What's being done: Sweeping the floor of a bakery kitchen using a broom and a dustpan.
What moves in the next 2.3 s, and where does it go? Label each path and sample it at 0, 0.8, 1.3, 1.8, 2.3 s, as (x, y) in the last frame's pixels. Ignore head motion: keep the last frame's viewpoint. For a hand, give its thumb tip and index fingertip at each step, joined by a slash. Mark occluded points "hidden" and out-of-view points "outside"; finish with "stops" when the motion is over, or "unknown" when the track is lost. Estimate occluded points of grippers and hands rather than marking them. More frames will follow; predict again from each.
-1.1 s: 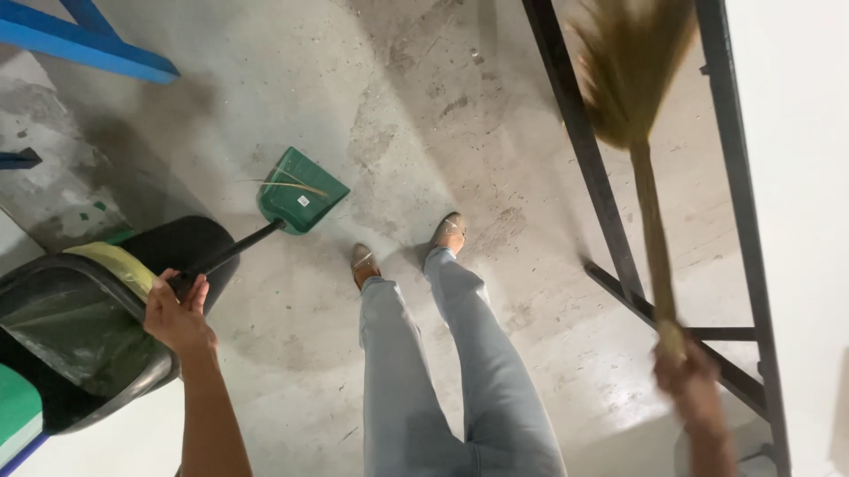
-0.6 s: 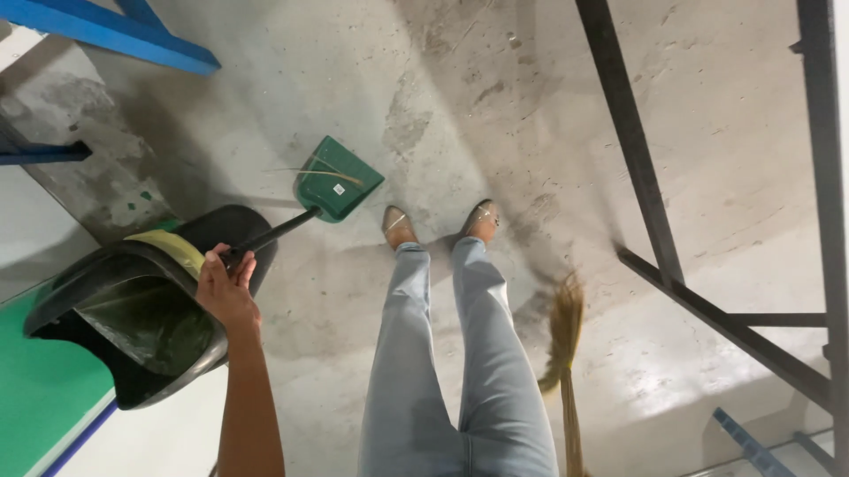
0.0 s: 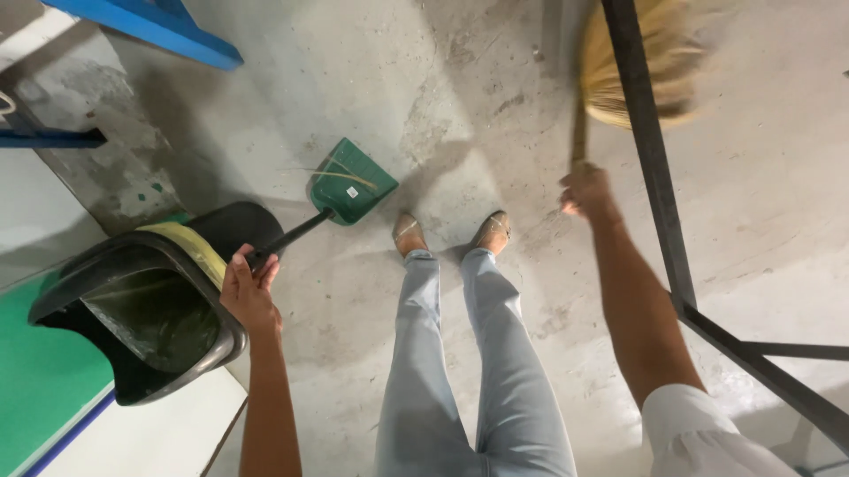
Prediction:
straw broom: (586, 106) (579, 177) (477, 188) (598, 151) (658, 141)
green dustpan with black handle: (345, 188) (328, 205) (327, 222) (369, 236) (406, 221)
left hand: (237, 257)/(252, 249) (251, 273)/(259, 268) (230, 276)/(214, 270) (259, 266)/(229, 250) (350, 268)/(320, 254)
right hand: (573, 175)/(567, 180) (581, 321)/(595, 291) (495, 272)/(495, 274) (713, 163)/(665, 155) (733, 153)/(728, 132)

